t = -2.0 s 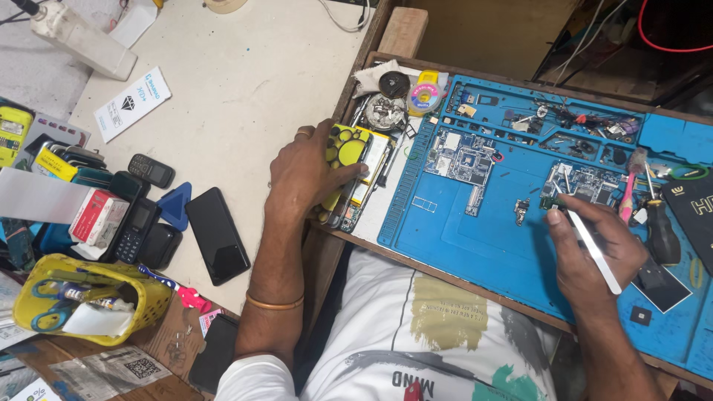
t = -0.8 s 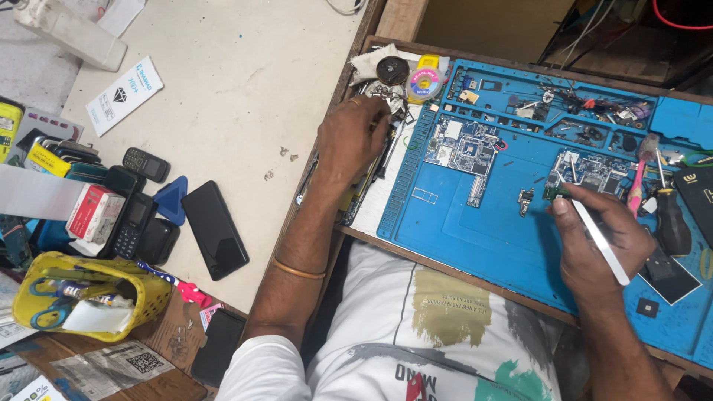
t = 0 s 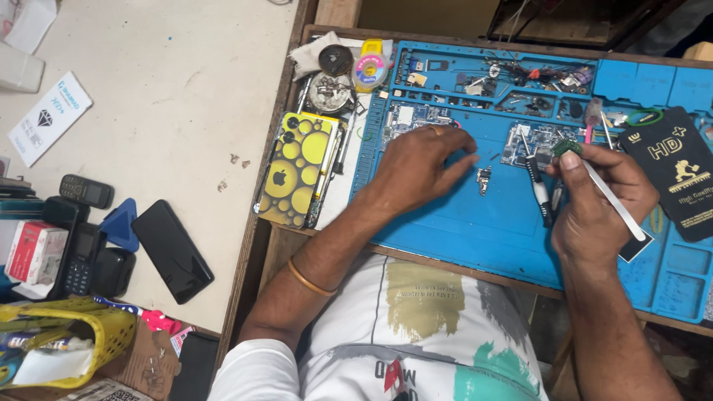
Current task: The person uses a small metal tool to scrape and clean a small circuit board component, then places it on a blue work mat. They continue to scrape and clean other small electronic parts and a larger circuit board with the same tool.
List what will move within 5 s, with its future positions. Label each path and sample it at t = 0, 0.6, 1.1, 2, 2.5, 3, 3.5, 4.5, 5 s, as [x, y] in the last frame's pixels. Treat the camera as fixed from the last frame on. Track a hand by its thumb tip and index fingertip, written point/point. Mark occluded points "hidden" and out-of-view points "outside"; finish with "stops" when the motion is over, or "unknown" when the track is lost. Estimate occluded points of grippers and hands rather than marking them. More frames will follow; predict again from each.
metal tweezers: [612, 198] [585, 199] [583, 198] [534, 206] [543, 210] [527, 220] [525, 228] [548, 231] [557, 221]
small dark circuit board: [483, 180] [485, 161] [486, 144] [499, 172] [502, 162] [502, 172] [500, 187] [511, 185] [517, 171]
small green circuit board: [566, 147] [539, 152] [502, 164] stops
left hand: [471, 162]/[467, 148] [488, 184]/[481, 170] [469, 148]/[474, 133] [477, 171]/[491, 157] [484, 165]/[490, 156] [489, 171]/[481, 169] [490, 184]/[476, 187] [491, 184]/[494, 179] [496, 171]/[502, 168]
right hand: [569, 155]/[574, 154] [547, 160]/[553, 156] [547, 161]/[550, 155] [503, 185]/[512, 164] [509, 178]/[519, 166] [503, 185]/[514, 171] [500, 193]/[511, 184] [513, 199]/[530, 187] [524, 188]/[537, 177]

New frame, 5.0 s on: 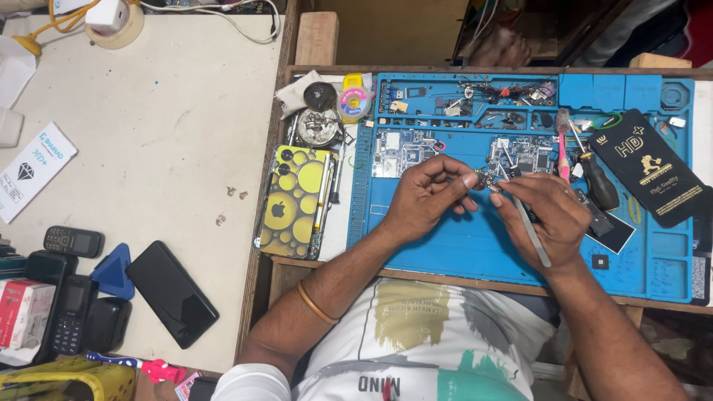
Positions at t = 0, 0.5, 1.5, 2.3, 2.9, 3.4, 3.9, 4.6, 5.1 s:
metal tweezers: [527, 223] [529, 223] [524, 222] [523, 217] [532, 208] [525, 217] [527, 207] [541, 212] [539, 219]
small dark circuit board: [486, 180] [486, 185] [474, 168] [476, 167] [482, 172] [488, 191] [486, 189] [495, 192] [491, 193]
left hand: [467, 182]/[472, 179] [469, 190]/[480, 165] [466, 183]/[464, 158] [461, 181]/[463, 165] [462, 180]/[467, 176] [474, 196]/[478, 188] [476, 202]/[481, 183] [482, 215]/[484, 193] [484, 209]/[487, 188]
right hand: [494, 195]/[504, 184] [494, 195]/[503, 184] [499, 199]/[508, 186] [501, 197]/[509, 191] [515, 192]/[514, 181] [495, 199]/[498, 187] [497, 196]/[509, 180] [503, 193]/[503, 190] [498, 197]/[503, 194]

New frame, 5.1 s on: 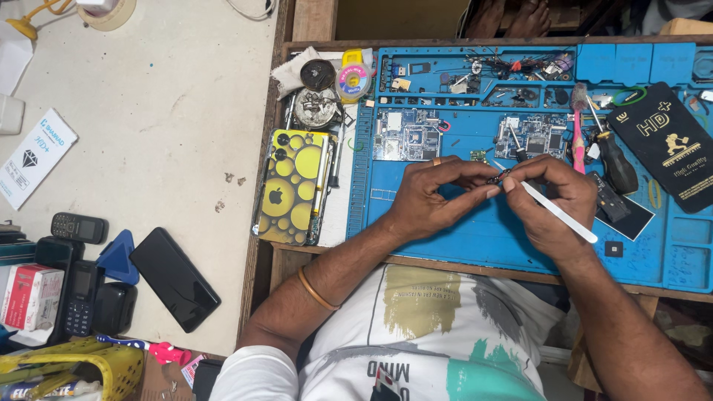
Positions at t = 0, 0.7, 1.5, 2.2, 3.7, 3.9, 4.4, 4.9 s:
metal tweezers: [549, 205] [543, 190] [551, 194] [545, 193] [556, 196] [540, 201] [541, 201] [554, 196]
small dark circuit board: [498, 178] [499, 170] [503, 158] [499, 162] [492, 157] stops
left hand: [490, 195]/[494, 173] [478, 179]/[489, 162] [502, 175]/[513, 145] [488, 176]/[494, 149] [486, 167]/[493, 146] stops
right hand: [506, 182]/[511, 178] [508, 179]/[514, 155] [518, 172]/[529, 162] [508, 169]/[520, 159] [515, 172]/[517, 167] [506, 176]/[508, 167] [504, 177]/[514, 171] [511, 173]/[515, 162]

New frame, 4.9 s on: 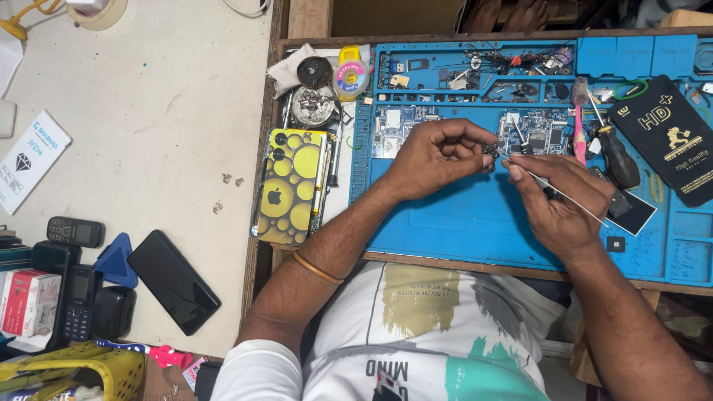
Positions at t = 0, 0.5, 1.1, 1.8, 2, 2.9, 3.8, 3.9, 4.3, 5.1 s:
metal tweezers: [555, 190] [540, 209] [559, 192] [576, 176] [571, 176] [541, 190] [534, 195] [536, 195] [544, 194] [540, 186]
small dark circuit board: [491, 149] [494, 162] [501, 143] [485, 123] [487, 125] [491, 135] [492, 139] [480, 131] [485, 126] [494, 135]
left hand: [481, 160]/[492, 142] [489, 171]/[500, 153] [487, 154]/[503, 133] [473, 142]/[475, 96] [480, 142]/[485, 108] [480, 150]/[487, 128] [486, 153]/[491, 138] [472, 141]/[480, 126] [473, 139]/[482, 116] [483, 149]/[490, 128]
right hand: [511, 168]/[515, 157] [508, 176]/[510, 167] [518, 167]/[526, 159] [539, 166]/[534, 155] [533, 163]/[534, 144] [510, 168]/[512, 157] [504, 166]/[508, 160] [498, 184]/[497, 186] [515, 168]/[518, 158] [513, 166]/[515, 155]

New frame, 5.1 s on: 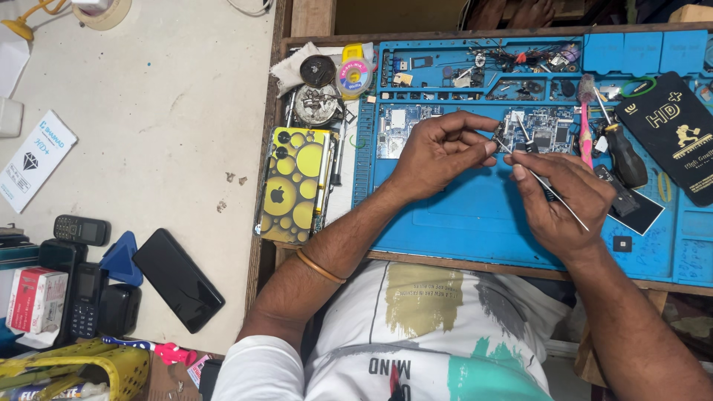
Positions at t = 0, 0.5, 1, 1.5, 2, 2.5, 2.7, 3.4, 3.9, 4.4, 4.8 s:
metal tweezers: [544, 185] [550, 194] [535, 201] [550, 203] [549, 201] [536, 207] [574, 181] [583, 181] [528, 219] [589, 184] [563, 188]
small dark circuit board: [497, 134] [504, 149] [500, 144] [495, 132] [499, 132] [502, 138] [506, 144] [510, 139] [502, 149] [501, 131] [519, 151]
left hand: [486, 148]/[494, 127] [494, 161]/[504, 141] [490, 155]/[499, 142] [482, 141]/[486, 133] [484, 144]/[489, 137] [488, 149]/[496, 139] [497, 160]/[501, 144] [496, 157]/[504, 136] [488, 155]/[501, 144] [483, 138]/[494, 125] [495, 155]/[506, 141]
right hand: [516, 166]/[518, 154] [508, 164]/[511, 156] [505, 173]/[512, 161] [511, 170]/[517, 163] [511, 168]/[518, 161] [509, 171]/[514, 168] [522, 164]/[526, 158] [527, 158]/[533, 158] [503, 186]/[504, 180] [548, 151]/[541, 137] [524, 163]/[544, 133]

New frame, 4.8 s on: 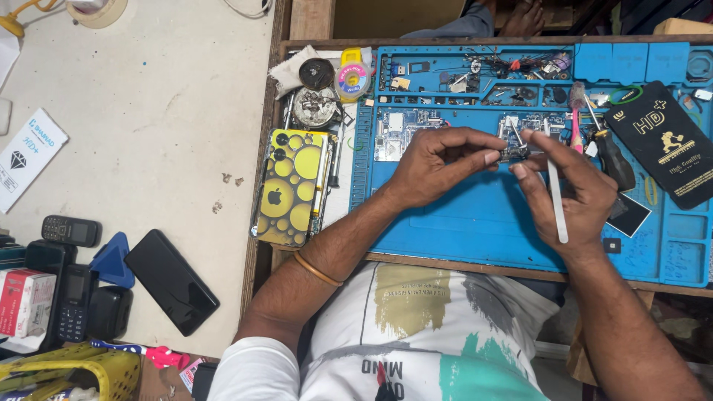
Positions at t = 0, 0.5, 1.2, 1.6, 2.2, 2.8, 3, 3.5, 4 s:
metal tweezers: [555, 192] [552, 204] [564, 201] [576, 198] [579, 198] [578, 200] [578, 199] [573, 201] [506, 228]
left hand: [489, 159]/[499, 145] [486, 162]/[497, 148] [488, 153]/[497, 156] [488, 154]/[497, 163] [488, 152]/[483, 167] [487, 148]/[482, 163] [486, 148]/[487, 161] [484, 148]/[481, 163] [468, 127]/[462, 148]
right hand: [517, 167]/[536, 138] [514, 172]/[529, 164] [521, 173]/[518, 164] [526, 175]/[519, 167] [533, 174]/[518, 168] [526, 177]/[518, 170] [528, 175]/[518, 169] [522, 178]/[512, 174] [465, 215]/[468, 202]

